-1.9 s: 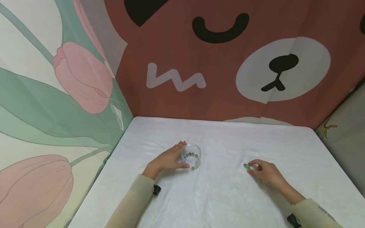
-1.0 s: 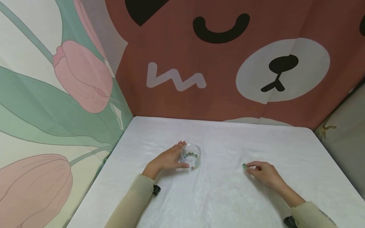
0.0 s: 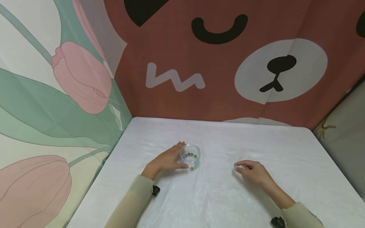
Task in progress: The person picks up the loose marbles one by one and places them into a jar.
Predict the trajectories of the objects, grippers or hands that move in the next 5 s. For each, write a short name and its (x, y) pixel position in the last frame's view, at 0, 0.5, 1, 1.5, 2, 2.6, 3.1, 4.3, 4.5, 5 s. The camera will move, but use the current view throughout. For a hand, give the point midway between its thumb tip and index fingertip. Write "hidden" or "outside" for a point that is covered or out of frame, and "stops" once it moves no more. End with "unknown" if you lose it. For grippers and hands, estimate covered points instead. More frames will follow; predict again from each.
green glass marble: (236, 166) (230, 165) (225, 164) (220, 163) (215, 161) (209, 159) (203, 155) (191, 152) hidden hidden
right hand: (237, 167) (231, 166) (227, 164) (222, 164) (216, 163) (210, 160) (205, 157) (193, 153) stops

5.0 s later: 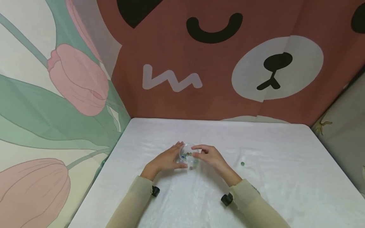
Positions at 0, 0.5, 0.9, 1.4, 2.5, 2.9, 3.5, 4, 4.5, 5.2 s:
right hand: (194, 152) (203, 152) (208, 153) (217, 156) (233, 160) (237, 162) (242, 163) stops

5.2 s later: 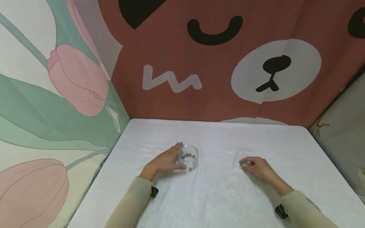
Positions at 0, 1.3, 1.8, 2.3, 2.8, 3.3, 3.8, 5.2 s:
green glass marble: (241, 165) (238, 162) (233, 162) (228, 160) (223, 158) (218, 157) (211, 155) hidden
right hand: (242, 165) (240, 163) (234, 163) (229, 161) (224, 159) (219, 158) (212, 156) unknown

